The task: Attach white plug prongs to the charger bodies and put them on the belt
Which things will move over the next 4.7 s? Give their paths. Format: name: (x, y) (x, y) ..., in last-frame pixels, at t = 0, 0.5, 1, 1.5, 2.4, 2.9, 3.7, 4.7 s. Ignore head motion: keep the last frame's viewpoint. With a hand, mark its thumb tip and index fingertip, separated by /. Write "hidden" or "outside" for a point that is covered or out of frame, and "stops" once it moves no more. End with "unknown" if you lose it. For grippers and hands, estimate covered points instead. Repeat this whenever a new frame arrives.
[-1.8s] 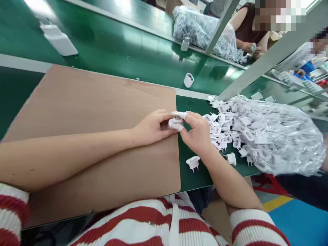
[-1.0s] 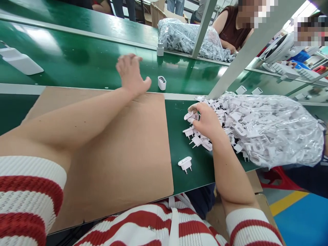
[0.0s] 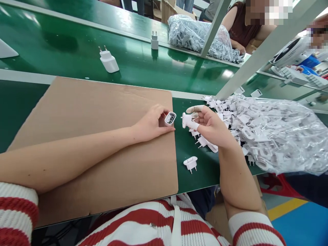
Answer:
white charger body: (170, 119) (165, 119) (159, 122) (157, 121) (176, 93) (158, 71) (145, 66) (145, 66)
white plug prong cap: (187, 120) (173, 111) (165, 122) (166, 123) (178, 85) (160, 63) (142, 55) (142, 55)
white charger body: hidden hidden hidden (214, 86) (214, 86) (214, 86) (194, 83) (174, 127)
white plug prong cap: hidden hidden hidden hidden (197, 117) (192, 111) (212, 101) (179, 124)
left hand: (176, 131)/(172, 114) (176, 130)/(177, 125) (177, 130)/(175, 128) (177, 130)/(172, 129) (169, 101)/(166, 96) (154, 79)/(146, 63) (191, 88)/(192, 82) (177, 136)/(177, 129)
right hand: (186, 123)/(186, 113) (185, 119)/(184, 105) (179, 123)/(172, 119) (176, 123)/(170, 120) (197, 117)/(196, 111) (191, 116)/(186, 107) (212, 99)/(213, 91) (191, 128)/(180, 125)

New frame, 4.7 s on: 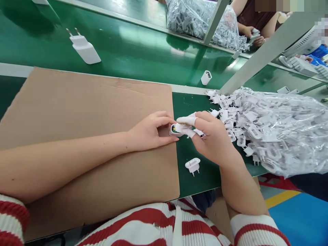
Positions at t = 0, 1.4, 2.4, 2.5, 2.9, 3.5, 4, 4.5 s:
white charger body: (175, 130) (165, 132) (125, 58) (122, 52) stops
white plug prong cap: (181, 127) (171, 131) (126, 50) (120, 39) stops
white charger body: (206, 77) (206, 77) (206, 77) (206, 77) (172, 88) (169, 126) (167, 127) (164, 128)
white plug prong cap: hidden hidden (209, 120) (209, 114) (211, 119) (189, 122) (182, 118) (170, 124)
left hand: (178, 138)/(178, 129) (179, 136)/(175, 134) (152, 54)/(130, 32) (169, 69)/(150, 50) (171, 94)/(172, 80) (175, 134)/(174, 128) (174, 134)/(174, 129) (175, 133)/(173, 130)
right hand: (194, 129)/(182, 126) (189, 127)/(178, 128) (210, 121)/(205, 118) (207, 113)/(207, 111) (206, 110)/(203, 115) (186, 124)/(191, 115) (187, 123)/(182, 101) (176, 127)/(171, 118)

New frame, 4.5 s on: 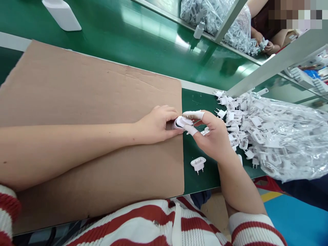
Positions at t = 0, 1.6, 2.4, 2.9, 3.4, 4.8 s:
white charger body: (178, 124) (179, 126) hidden hidden (152, 41) hidden
white plug prong cap: (182, 122) (182, 124) hidden hidden (147, 32) hidden
white charger body: hidden (239, 81) (239, 81) (239, 81) (239, 81) (184, 124)
white plug prong cap: (198, 163) (198, 163) (198, 163) (198, 121) (209, 109) (187, 121)
right hand: (188, 125)/(184, 115) (194, 126)/(184, 121) (204, 152)/(205, 159) (204, 124)/(197, 114) (205, 116)/(206, 108) (193, 122)/(186, 115)

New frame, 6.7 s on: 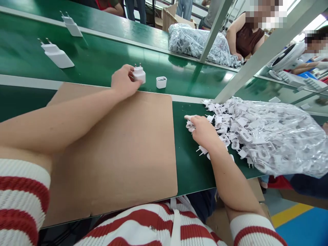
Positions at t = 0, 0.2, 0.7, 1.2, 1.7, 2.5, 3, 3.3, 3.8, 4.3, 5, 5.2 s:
white charger body: (140, 77) (135, 73) (69, 75) (69, 75) (69, 75) (69, 75) (69, 75) (69, 75) (69, 75) hidden hidden hidden
white plug prong cap: (138, 70) (131, 67) (120, 65) (120, 65) (120, 65) (120, 65) hidden hidden hidden hidden hidden hidden
white charger body: (161, 83) (161, 83) (164, 93) (166, 124) (166, 124) (166, 126) (160, 127) (160, 127) (162, 128) (163, 129) (165, 132) (167, 133)
white plug prong cap: (191, 125) (193, 126) (195, 121) (182, 120) (176, 120) (175, 121) (164, 126) (163, 126) (165, 127) (167, 127) (170, 128) (171, 129)
left hand: (148, 82)/(137, 75) (149, 76)/(129, 64) (168, 97)/(163, 91) (174, 134)/(166, 113) (171, 132)/(174, 124) (172, 134)/(172, 127) (172, 133)/(171, 132) (172, 133)/(171, 133) (172, 134)/(169, 134) (173, 135)/(167, 133) (174, 141)/(171, 129) (173, 141)/(171, 131)
right hand: (197, 130)/(186, 118) (196, 128)/(186, 120) (187, 129)/(189, 114) (181, 121)/(183, 116) (181, 123)/(179, 115) (181, 124)/(178, 117) (178, 127)/(166, 125) (178, 127)/(167, 125) (179, 130)/(173, 133) (180, 130)/(173, 129) (176, 131)/(170, 122) (178, 131)/(170, 124)

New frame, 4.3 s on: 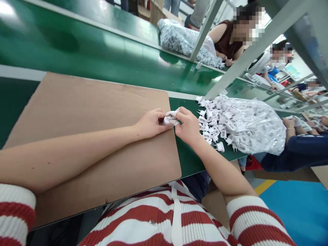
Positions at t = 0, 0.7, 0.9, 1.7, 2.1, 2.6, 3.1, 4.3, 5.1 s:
white charger body: (167, 121) (168, 123) (170, 123) (167, 120) (168, 110) (168, 113) (167, 115) (135, 71) (135, 71)
white plug prong cap: (170, 119) (172, 120) (174, 121) (171, 118) (164, 105) (164, 108) (162, 111) (133, 63) (133, 63)
white charger body: hidden hidden hidden (200, 89) (200, 89) (200, 89) (200, 89) (200, 89) (165, 123)
white plug prong cap: hidden hidden hidden hidden hidden hidden (204, 114) (197, 105) (183, 111)
left hand: (174, 126)/(168, 125) (176, 132)/(171, 121) (174, 132)/(170, 124) (168, 126)/(162, 123) (172, 116)/(165, 114) (174, 119)/(170, 114) (172, 120)/(168, 116) (171, 87)/(174, 68) (174, 126)/(173, 118)
right hand: (179, 122)/(173, 121) (175, 123)/(170, 115) (178, 123)/(170, 117) (169, 124)/(166, 113) (197, 129)/(205, 114) (200, 139)/(210, 128) (204, 115)/(203, 110) (195, 104)/(195, 101) (186, 114)/(184, 107)

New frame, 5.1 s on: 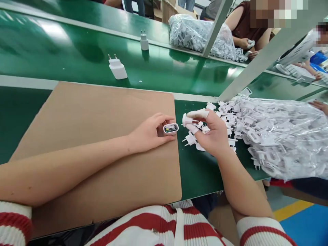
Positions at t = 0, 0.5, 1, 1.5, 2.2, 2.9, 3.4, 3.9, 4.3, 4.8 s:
white charger body: (171, 128) (175, 134) (171, 134) (169, 133) (163, 74) (246, 82) stops
white plug prong cap: (187, 120) (167, 129) (162, 130) (167, 132) (154, 68) hidden hidden hidden hidden (92, 49)
white charger body: hidden hidden hidden hidden (254, 89) (254, 89) (254, 89) (212, 87) (207, 85) (177, 127)
white plug prong cap: hidden hidden hidden hidden (192, 119) (192, 116) (193, 113) (192, 115) (197, 112) (193, 116)
left hand: (176, 136)/(176, 126) (178, 140)/(176, 138) (176, 139)/(174, 139) (177, 139)/(175, 136) (163, 81)/(151, 77) (183, 121)/(186, 117) (186, 106)/(184, 97) (201, 94)/(187, 85) (195, 88)/(189, 79) (169, 134)/(174, 120)
right hand: (189, 124)/(188, 115) (180, 130)/(171, 120) (181, 129)/(170, 126) (180, 129)/(174, 120) (187, 121)/(190, 120) (187, 122)/(192, 114) (189, 122)/(191, 113) (184, 119)/(192, 112) (193, 118)/(197, 112) (196, 116)/(200, 103)

